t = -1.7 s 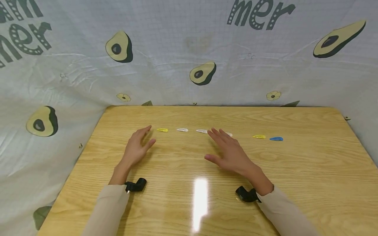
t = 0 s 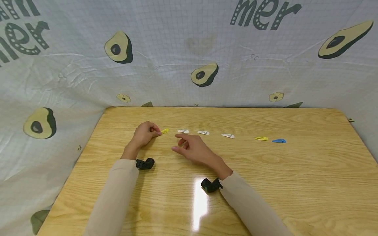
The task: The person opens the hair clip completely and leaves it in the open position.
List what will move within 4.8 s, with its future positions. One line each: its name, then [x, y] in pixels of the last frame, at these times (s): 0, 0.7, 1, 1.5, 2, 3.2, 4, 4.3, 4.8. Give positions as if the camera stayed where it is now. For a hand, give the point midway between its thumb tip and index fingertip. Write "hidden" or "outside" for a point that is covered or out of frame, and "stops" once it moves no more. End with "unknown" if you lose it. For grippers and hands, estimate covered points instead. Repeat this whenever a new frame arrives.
yellow hair clip: [164, 132] [167, 135] [167, 138] [167, 139] [171, 140] [198, 144] [214, 155] [220, 161] [220, 165]
left hand: [157, 133] [159, 137] [161, 138] [162, 139] [165, 140] [191, 146] [206, 156] [212, 162] [212, 165]
right hand: [171, 142] [167, 136] [165, 138] [167, 139] [170, 139] [198, 144] [213, 154] [219, 160] [220, 164]

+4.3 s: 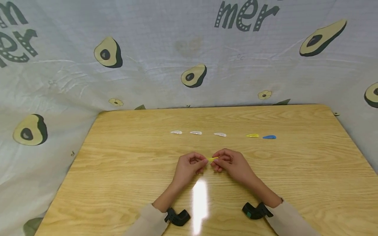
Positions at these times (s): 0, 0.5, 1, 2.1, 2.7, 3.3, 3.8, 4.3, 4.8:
yellow hair clip: [212, 159] [212, 164] [212, 162] [213, 163] [212, 163] [212, 163] [211, 162] [201, 157] [189, 154]
left hand: [204, 161] [204, 164] [204, 163] [204, 166] [203, 167] [203, 167] [204, 164] [195, 158] [181, 154]
right hand: [211, 159] [212, 163] [213, 162] [212, 163] [212, 164] [212, 164] [211, 163] [204, 158] [191, 155]

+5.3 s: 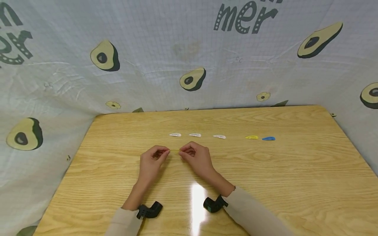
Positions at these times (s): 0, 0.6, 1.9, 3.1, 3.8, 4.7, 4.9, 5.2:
yellow hair clip: [175, 151] [163, 144] [147, 138] stops
left hand: [167, 151] [155, 144] [140, 138] [139, 139] [144, 135] [168, 133] stops
right hand: [177, 152] [165, 144] [149, 139] [148, 140] [155, 136] [174, 135] stops

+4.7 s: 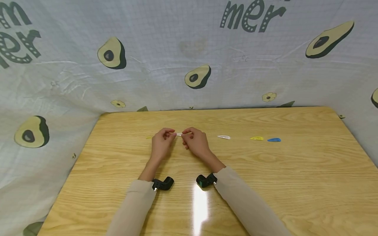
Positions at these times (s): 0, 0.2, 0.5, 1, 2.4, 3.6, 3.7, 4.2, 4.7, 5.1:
white hair clip: [178, 134] [178, 134] [179, 134] [179, 135] [178, 137] [191, 149] [194, 151] [205, 160] [217, 165] [223, 166]
left hand: [172, 132] [172, 134] [172, 134] [172, 135] [172, 136] [183, 149] [185, 151] [196, 160] [208, 166] [213, 166]
right hand: [179, 134] [179, 133] [179, 134] [179, 136] [179, 139] [192, 150] [194, 152] [205, 160] [217, 166] [222, 166]

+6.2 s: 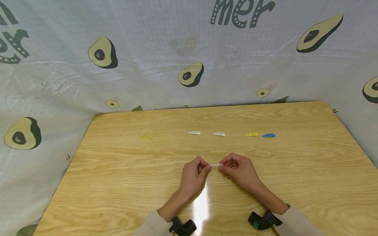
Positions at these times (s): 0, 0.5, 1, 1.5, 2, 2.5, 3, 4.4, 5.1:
white hair clip: [216, 165] [216, 166] [216, 167] [215, 165] [204, 157] [188, 145] [175, 139] [166, 135] [165, 135]
left hand: [208, 167] [208, 168] [209, 169] [208, 168] [197, 158] [181, 146] [168, 140] [158, 135] [157, 135]
right hand: [217, 166] [217, 167] [218, 167] [217, 166] [206, 157] [189, 145] [177, 139] [168, 134] [167, 134]

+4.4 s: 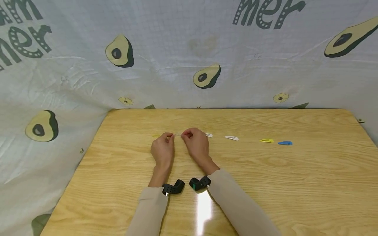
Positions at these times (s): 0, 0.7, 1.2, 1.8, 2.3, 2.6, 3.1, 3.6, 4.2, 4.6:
left hand: [170, 134] [168, 135] [167, 135] [168, 133] [187, 131] [194, 132] [198, 135] stops
right hand: [180, 134] [179, 134] [179, 134] [180, 133] [197, 130] [205, 133] [208, 134] [208, 135] stops

